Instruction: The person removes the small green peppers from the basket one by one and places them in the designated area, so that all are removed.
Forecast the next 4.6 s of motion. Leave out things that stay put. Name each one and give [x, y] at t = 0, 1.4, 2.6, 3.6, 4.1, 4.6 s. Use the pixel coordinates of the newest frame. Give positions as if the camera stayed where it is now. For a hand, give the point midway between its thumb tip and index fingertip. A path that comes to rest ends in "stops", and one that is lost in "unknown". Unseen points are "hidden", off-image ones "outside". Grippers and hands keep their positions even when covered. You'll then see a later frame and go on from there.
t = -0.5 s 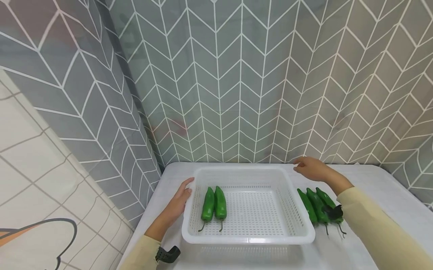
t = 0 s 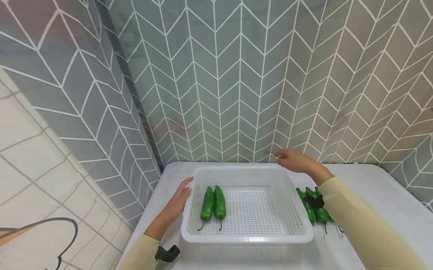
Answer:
green pepper: [220, 202] [220, 202] [219, 204] [232, 197] [239, 190] [248, 185]
right hand: [275, 159] [228, 187] [218, 199] [230, 190] [237, 183] [246, 176]

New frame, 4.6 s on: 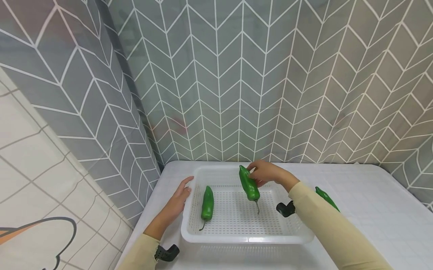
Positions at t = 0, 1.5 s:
green pepper: [249, 184] [292, 177]
right hand: [247, 176] [291, 168]

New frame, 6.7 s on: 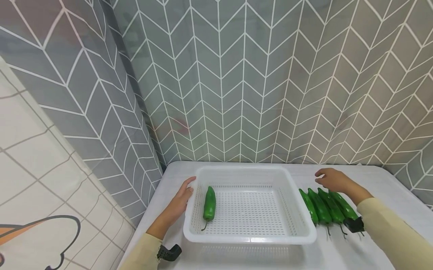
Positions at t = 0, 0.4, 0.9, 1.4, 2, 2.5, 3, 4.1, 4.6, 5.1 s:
right hand: [319, 179] [309, 176] [296, 169] [280, 163] [261, 163] [244, 170] [235, 177] [221, 192] [214, 198] [212, 203]

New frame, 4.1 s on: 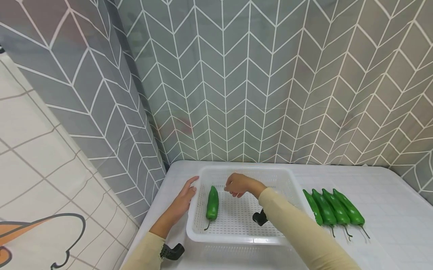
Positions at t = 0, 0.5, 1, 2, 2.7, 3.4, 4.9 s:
green pepper: [212, 204] [212, 204] [213, 204] [213, 203] [215, 202] [220, 198] [249, 185]
right hand: [224, 192] [217, 198] [215, 203] [212, 197] [213, 197] [218, 193] [247, 178]

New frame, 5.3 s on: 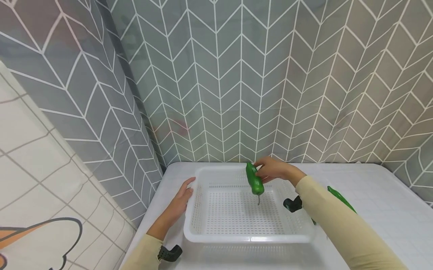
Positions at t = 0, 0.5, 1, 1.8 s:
green pepper: [254, 179] [267, 173] [284, 172] [310, 175]
right hand: [253, 173] [266, 166] [284, 163] [312, 167]

